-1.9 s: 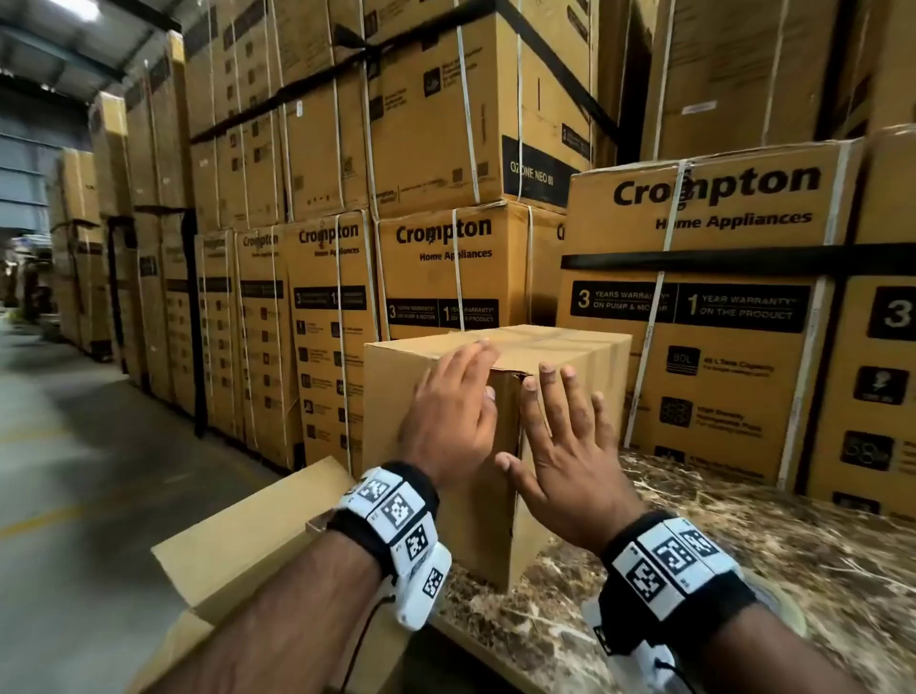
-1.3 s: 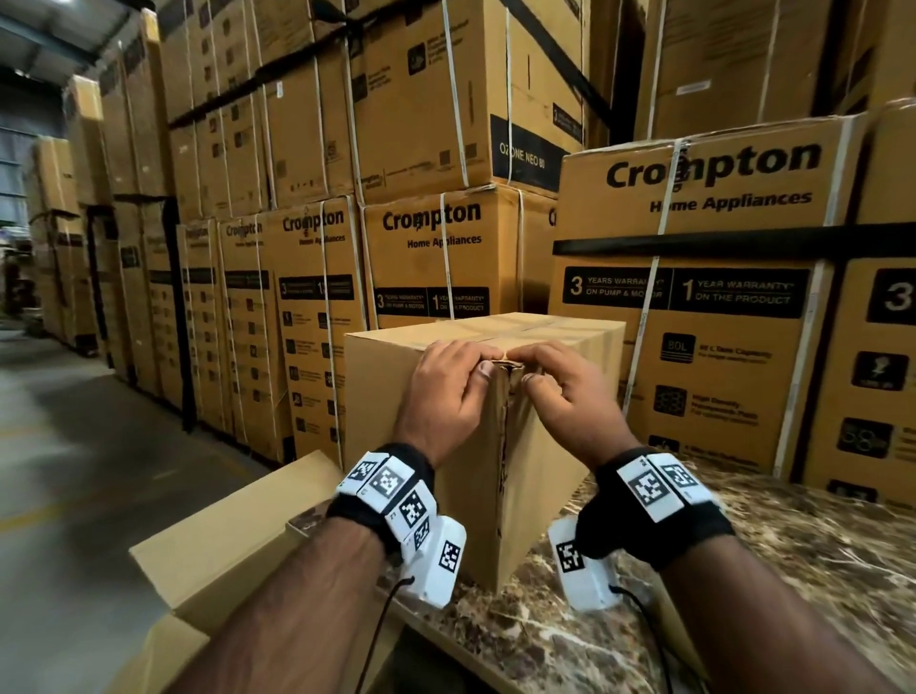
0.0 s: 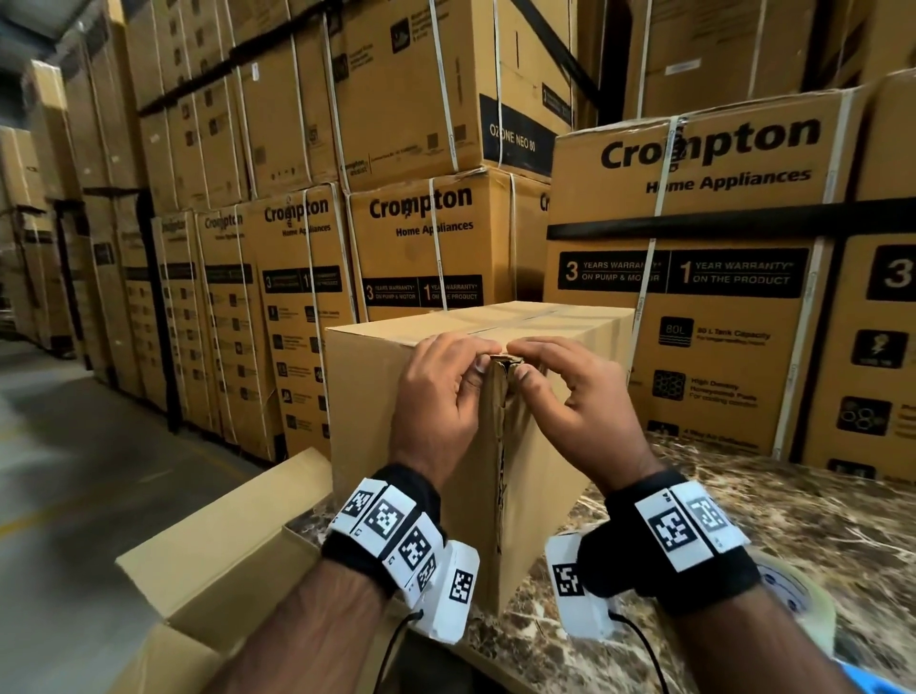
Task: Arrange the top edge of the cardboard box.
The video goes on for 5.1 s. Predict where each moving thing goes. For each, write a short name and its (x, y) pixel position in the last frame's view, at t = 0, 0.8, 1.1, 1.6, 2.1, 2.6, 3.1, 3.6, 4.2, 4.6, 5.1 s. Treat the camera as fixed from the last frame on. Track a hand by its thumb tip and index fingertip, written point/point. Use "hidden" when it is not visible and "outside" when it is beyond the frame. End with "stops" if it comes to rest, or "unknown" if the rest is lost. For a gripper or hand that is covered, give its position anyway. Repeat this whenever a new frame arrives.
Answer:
left hand: (481, 356)/(494, 346) (487, 360)/(503, 348) (486, 360)/(499, 348) (478, 357)/(494, 348) (472, 355)/(490, 347) (462, 355)/(478, 345) (460, 356)/(477, 346) (460, 363)/(480, 347) (455, 370)/(479, 344) (454, 371)/(476, 345) (453, 377)/(476, 344)
right hand: (523, 366)/(509, 344) (523, 370)/(515, 354) (527, 399)/(514, 352) (509, 388)/(507, 357) (514, 415)/(502, 351) (490, 414)/(493, 350) (494, 428)/(494, 342) (494, 430)/(497, 348) (488, 438)/(498, 347) (490, 464)/(501, 342) (488, 456)/(505, 340)

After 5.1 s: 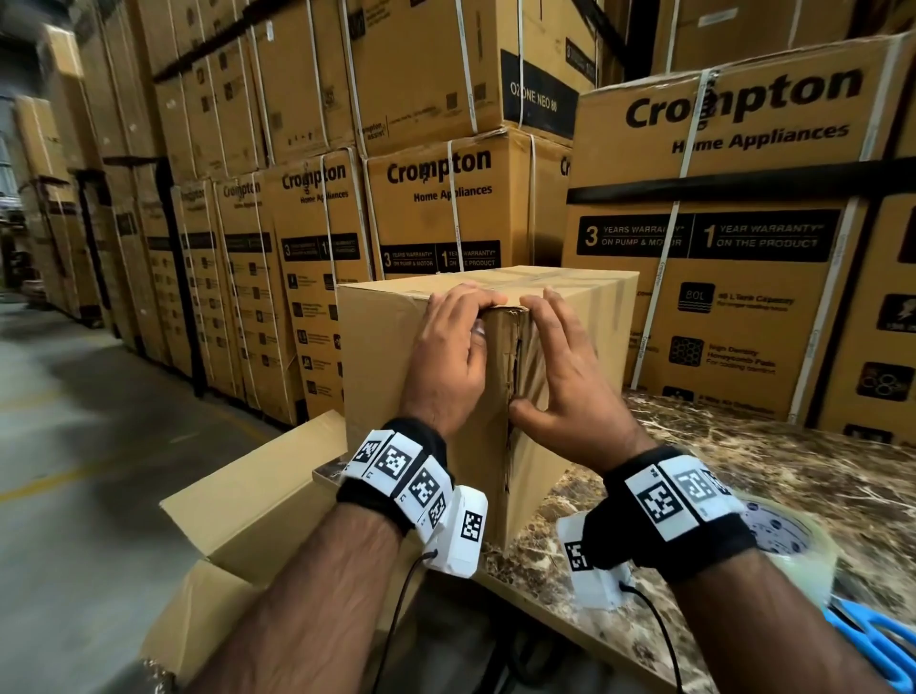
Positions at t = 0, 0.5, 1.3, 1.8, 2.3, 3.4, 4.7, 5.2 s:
right hand: (509, 401)/(527, 292) (510, 413)/(539, 329) (498, 435)/(540, 336) (503, 455)/(543, 346) (501, 458)/(542, 361) (510, 388)/(530, 360) (531, 323)/(515, 296) (508, 353)/(512, 303)

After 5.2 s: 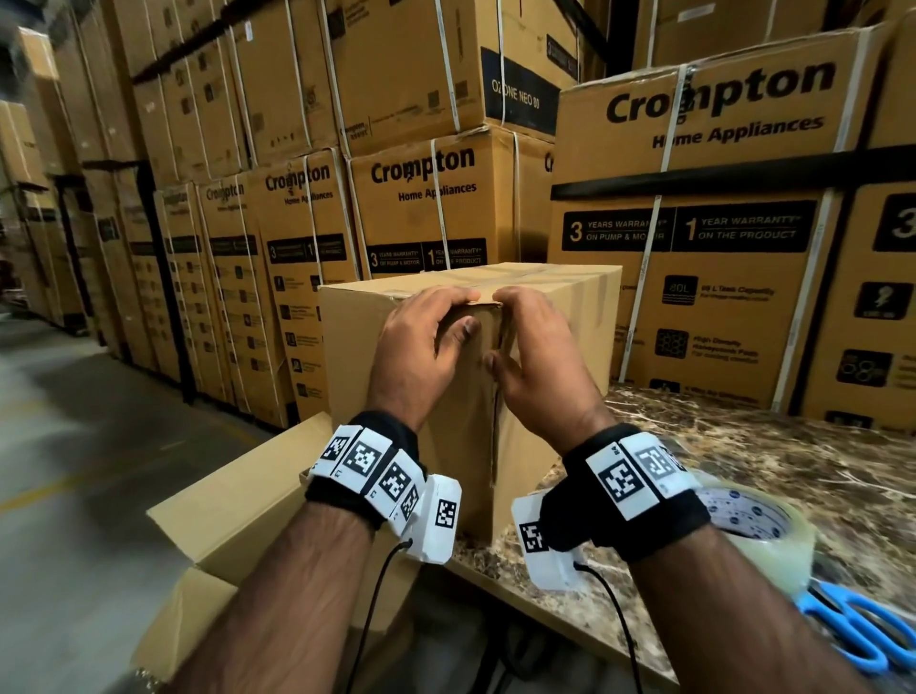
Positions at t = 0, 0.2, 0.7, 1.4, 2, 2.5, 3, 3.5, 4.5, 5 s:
right hand: (489, 349)/(491, 299) (505, 345)/(492, 294) (482, 378)/(502, 287) (474, 405)/(506, 286) (470, 436)/(502, 406) (468, 468)/(497, 437) (478, 489)/(497, 437) (475, 449)/(516, 378) (489, 349)/(495, 287) (498, 299)/(498, 302)

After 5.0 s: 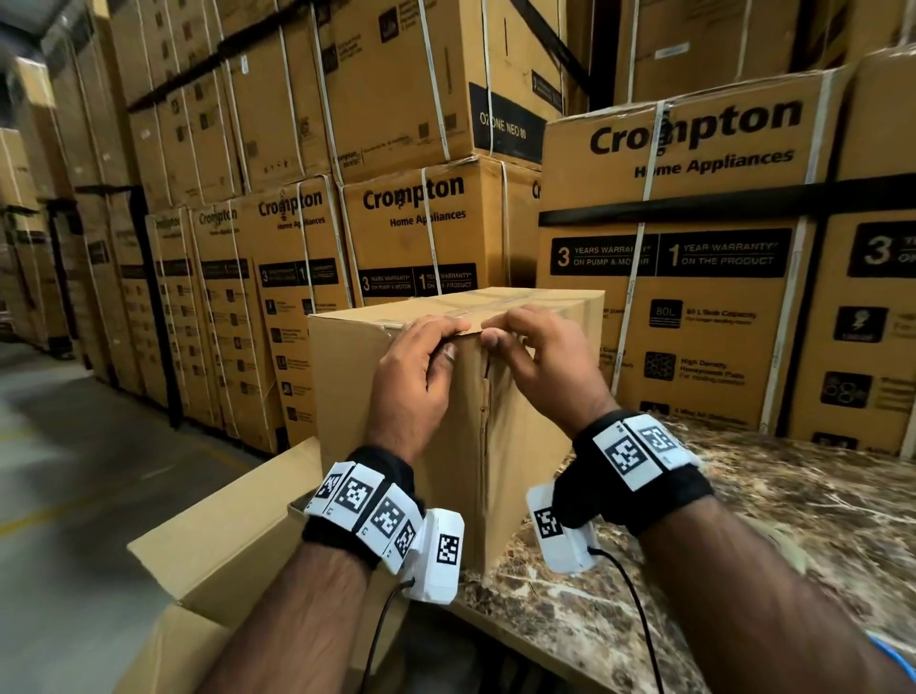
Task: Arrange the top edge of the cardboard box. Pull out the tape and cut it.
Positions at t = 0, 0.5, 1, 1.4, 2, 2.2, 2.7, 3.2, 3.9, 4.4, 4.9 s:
roll of clear packing tape: (736, 567) (736, 567) (736, 567) (722, 567) (647, 472) (619, 451) (593, 444) (625, 425) (652, 454) (645, 432) (641, 429)
left hand: (450, 345)/(465, 319) (445, 352)/(465, 319) (465, 368)/(474, 317) (679, 509)/(687, 521) (629, 466)/(602, 450) (598, 438)/(564, 403) (561, 401)/(565, 407) (595, 390)/(594, 393) (626, 403)/(631, 404) (610, 403)/(621, 377) (597, 401)/(612, 378)
right hand: (486, 331)/(486, 334) (479, 353)/(484, 329) (565, 358)/(542, 320) (717, 567)/(699, 527) (660, 514)/(673, 486) (634, 493)/(644, 467) (615, 487)/(617, 462) (652, 463)/(658, 444) (647, 455)/(650, 422) (627, 455)/(633, 413) (617, 453)/(625, 416)

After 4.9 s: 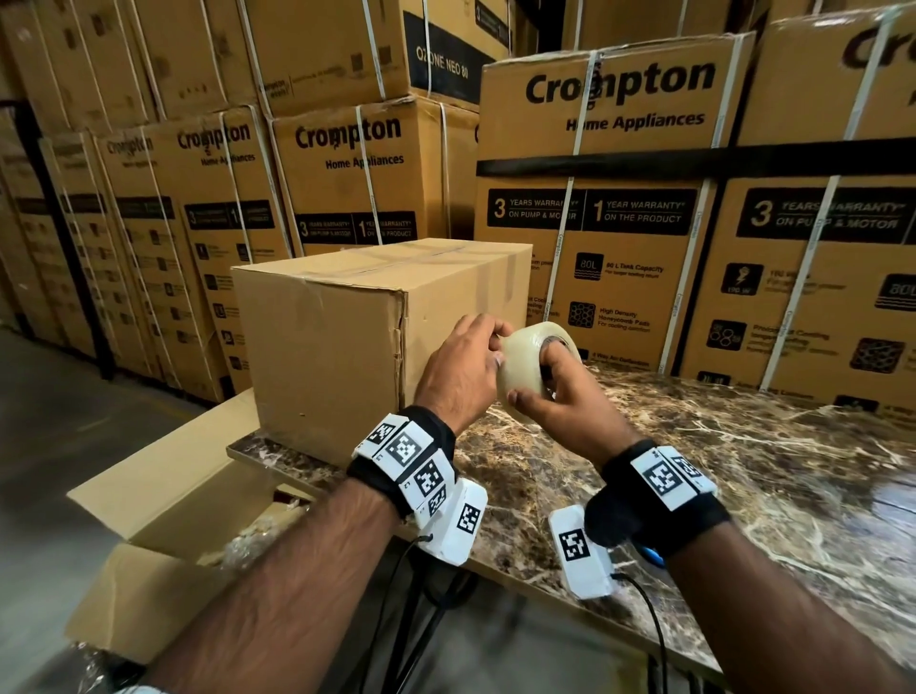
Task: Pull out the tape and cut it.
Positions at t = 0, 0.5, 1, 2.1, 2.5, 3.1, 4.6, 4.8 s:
left hand: (495, 349)/(509, 329) (496, 351)/(508, 332) (502, 344)/(502, 337) (494, 352)/(499, 333) (484, 347)/(486, 314) (476, 354)/(488, 330) (494, 359)/(496, 336) (482, 356)/(492, 338)
right hand: (509, 392)/(519, 361) (507, 397)/(521, 369) (511, 387)/(524, 362) (507, 396)/(521, 378) (501, 388)/(518, 377) (495, 398)/(508, 381) (503, 399)/(519, 382) (502, 403)/(516, 383)

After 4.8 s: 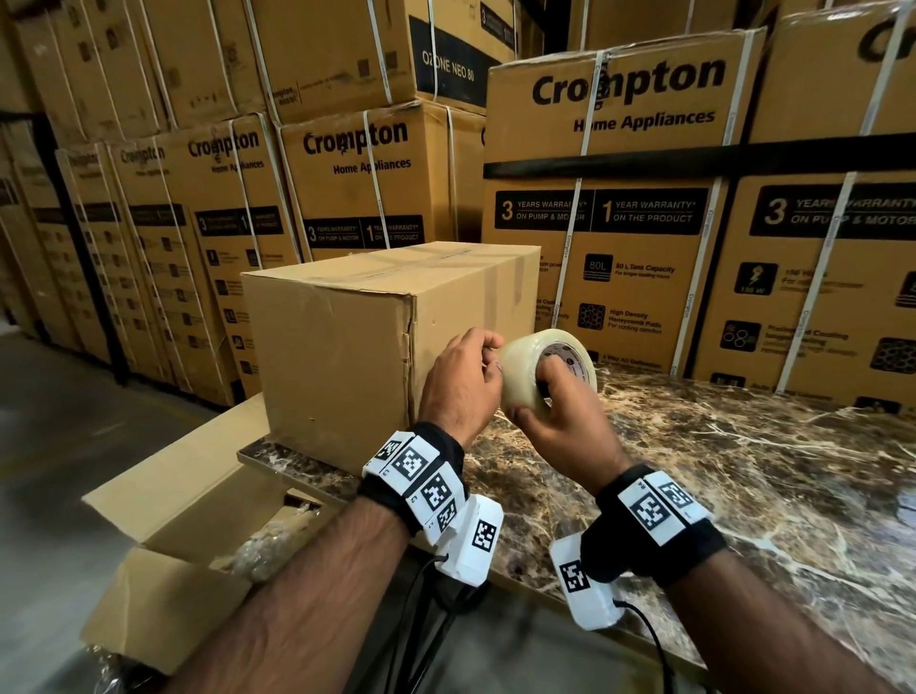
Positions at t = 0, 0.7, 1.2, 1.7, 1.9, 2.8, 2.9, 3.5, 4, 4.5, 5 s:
roll of clear packing tape: (548, 376) (548, 377) (542, 383) (534, 383) (521, 394) (516, 406) (516, 407) (517, 417) (529, 431) (542, 451) (536, 461)
left hand: (492, 360)/(502, 342) (497, 360)/(502, 343) (495, 362)/(495, 365) (489, 360)/(485, 364) (489, 364)/(485, 371) (484, 356)/(487, 364) (484, 356)/(490, 365) (506, 369)/(496, 361) (532, 321)/(529, 316) (541, 347)/(535, 341) (540, 353)/(537, 334)
right hand: (512, 407)/(526, 387) (511, 405)/(525, 385) (508, 414)/(526, 392) (501, 411)/(519, 392) (494, 402)/(510, 387) (501, 413)/(508, 387) (501, 408)/(510, 392) (511, 408)/(513, 386) (517, 389)/(520, 427) (524, 412)/(552, 415) (536, 363)/(535, 366)

